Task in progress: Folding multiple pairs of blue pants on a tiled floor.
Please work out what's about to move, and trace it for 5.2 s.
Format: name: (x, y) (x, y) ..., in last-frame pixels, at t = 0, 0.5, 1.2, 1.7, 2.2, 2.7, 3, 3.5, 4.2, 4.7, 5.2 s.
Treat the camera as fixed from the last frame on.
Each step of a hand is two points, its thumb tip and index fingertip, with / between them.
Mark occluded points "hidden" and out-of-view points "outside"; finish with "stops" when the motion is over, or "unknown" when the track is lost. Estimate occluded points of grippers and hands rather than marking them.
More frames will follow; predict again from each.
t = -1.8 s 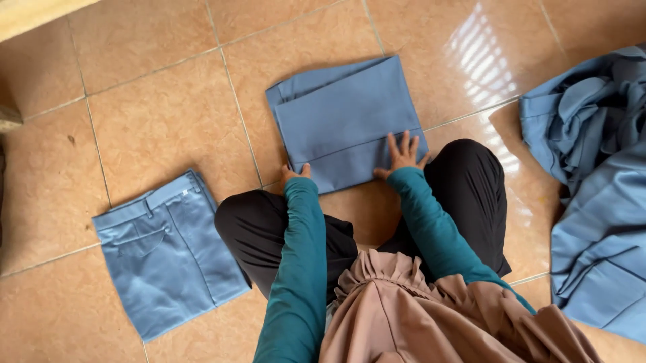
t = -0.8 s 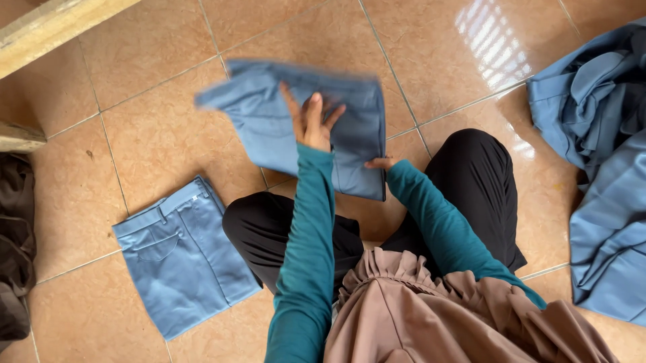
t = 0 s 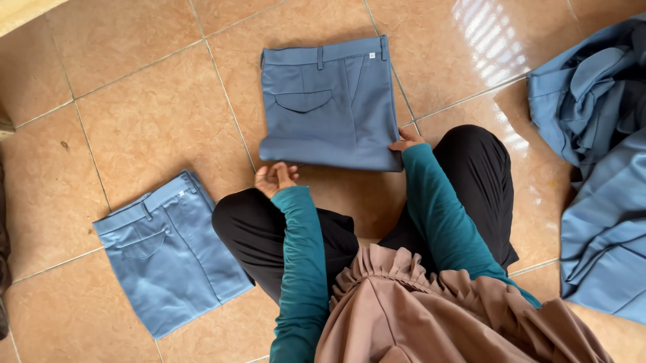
left hand: (281, 165)/(264, 169) (360, 165)/(352, 146) (296, 132)/(283, 116) (279, 138)/(273, 138) (279, 144)/(276, 144) (267, 143)/(270, 145) (279, 154)/(274, 154) (281, 175)/(275, 173) (286, 186)/(275, 183) (339, 139)/(328, 115) (301, 125)/(282, 113)
right hand: (390, 146)/(398, 127) (348, 143)/(350, 122) (387, 102)/(393, 84) (395, 108)/(402, 109) (395, 113)/(401, 115) (396, 115)/(403, 118) (398, 147)/(406, 143) (395, 173)/(404, 166) (400, 168)/(412, 157) (359, 129)/(371, 106) (359, 131)/(368, 110)

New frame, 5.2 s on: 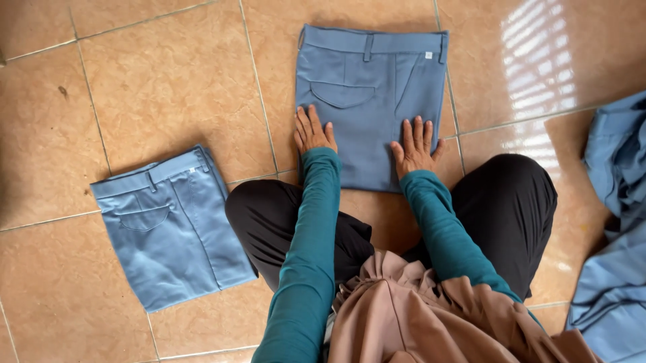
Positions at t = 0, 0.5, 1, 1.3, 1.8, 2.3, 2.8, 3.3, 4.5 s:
blue pants: (369, 108) (374, 111) (376, 112) (357, 98) (181, 193) (179, 231) (169, 234) stops
left hand: (329, 123)/(311, 106) (329, 108)/(300, 109) (329, 105)/(313, 107) (304, 79)/(288, 74) (131, 183)/(105, 184) (145, 241)/(127, 252) (175, 218)/(138, 223) (207, 214)/(181, 215) (344, 122)/(325, 102)
right hand: (393, 143)/(406, 122) (420, 107)/(447, 92) (422, 106)/(441, 100) (396, 92)/(409, 81) (215, 173)/(225, 157) (214, 220)/(223, 203) (210, 217)/(187, 196) (212, 215)/(198, 194) (380, 125)/(399, 101)

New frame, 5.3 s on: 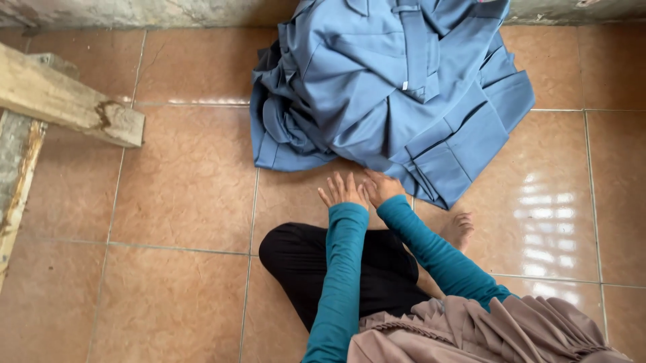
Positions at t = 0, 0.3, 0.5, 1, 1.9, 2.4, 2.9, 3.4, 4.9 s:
blue pants: (389, 71) (389, 71) (387, 67) (371, 89) (361, 140) (355, 150) (360, 143) (335, 159) (242, 283)
left hand: (361, 185)/(350, 173) (357, 180)/(357, 170) (349, 150)/(350, 139) (339, 148)/(322, 126) (228, 215)/(239, 216) (223, 184)/(233, 179) (210, 183)/(215, 187) (219, 214)/(228, 231) outside
right hand: (363, 179)/(365, 170) (402, 104)/(432, 76) (375, 102)/(379, 93) (439, 73)/(469, 55) (265, 166)/(258, 151) (266, 187)/(256, 170) (265, 144)/(264, 131) (266, 214)/(262, 193) (242, 291)/(219, 280)

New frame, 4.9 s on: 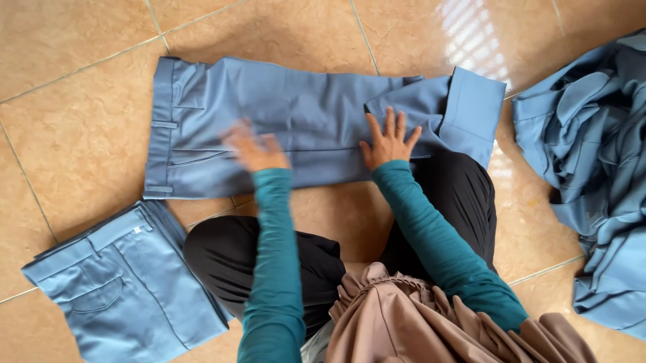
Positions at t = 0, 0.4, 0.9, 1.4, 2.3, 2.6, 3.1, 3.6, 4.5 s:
blue pants: (318, 126) (305, 129) (226, 136) (250, 128) (255, 130) (250, 129) (252, 127) (252, 126) (260, 125)
left hand: (268, 134)/(246, 125) (326, 140)/(322, 121) (223, 154)/(209, 133) (338, 164)/(340, 142) (336, 168)/(330, 143) (343, 161)/(344, 149) (283, 170)/(291, 170) (229, 155)/(222, 178) (328, 139)/(324, 122)
right hand: (363, 145)/(368, 115) (353, 146)/(348, 129) (353, 139)/(346, 113) (454, 100)/(466, 90) (468, 107)/(467, 106) (446, 102)/(459, 103) (454, 105)/(465, 106) (450, 111)/(462, 110) (454, 107)/(461, 109)

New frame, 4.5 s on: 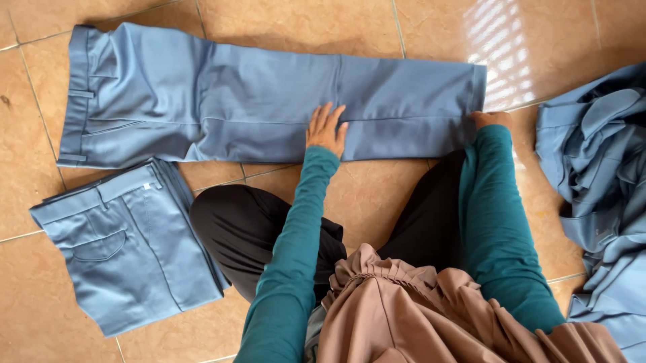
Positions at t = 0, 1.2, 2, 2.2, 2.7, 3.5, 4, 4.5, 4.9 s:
blue pants: (278, 104) (353, 89) (287, 101) (281, 97) (278, 97) (289, 96) (289, 96) (289, 96) (312, 90)
left hand: (344, 125)/(343, 107) (419, 137)/(413, 110) (313, 123)/(303, 115) (297, 133)/(277, 112) (297, 117)/(286, 111) (315, 96)/(309, 73) (346, 88)/(343, 65) (356, 124)/(351, 101) (363, 127)/(356, 102)
right hand: (473, 112)/(479, 115) (554, 70)/(539, 46) (427, 103)/(437, 92) (425, 103)/(428, 96) (411, 107)/(420, 107) (418, 82)/(436, 66) (402, 82)/(418, 62) (374, 115)/(384, 95) (405, 95)/(411, 75)

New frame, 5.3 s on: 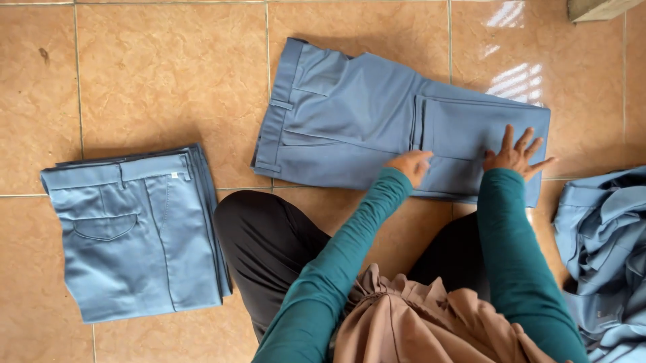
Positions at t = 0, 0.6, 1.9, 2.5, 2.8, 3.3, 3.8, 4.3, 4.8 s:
blue pants: (402, 128) (415, 150) (413, 140) (413, 144) (418, 151) (411, 155) stops
left hand: (425, 161)/(432, 153) (304, 145)/(294, 136) (279, 112)/(262, 114) (283, 157)/(254, 160) (284, 166)/(264, 161) (254, 158)/(250, 149) (344, 174)/(337, 154) (351, 176)/(358, 165) (383, 180)/(375, 180)
right hand: (489, 154)/(510, 127) (412, 161)/(417, 142) (417, 108)/(431, 93) (437, 165)/(441, 155) (427, 172)/(433, 159) (342, 198)/(344, 174) (340, 203)/(344, 176) (383, 184)/(393, 171) (406, 176)/(408, 174)

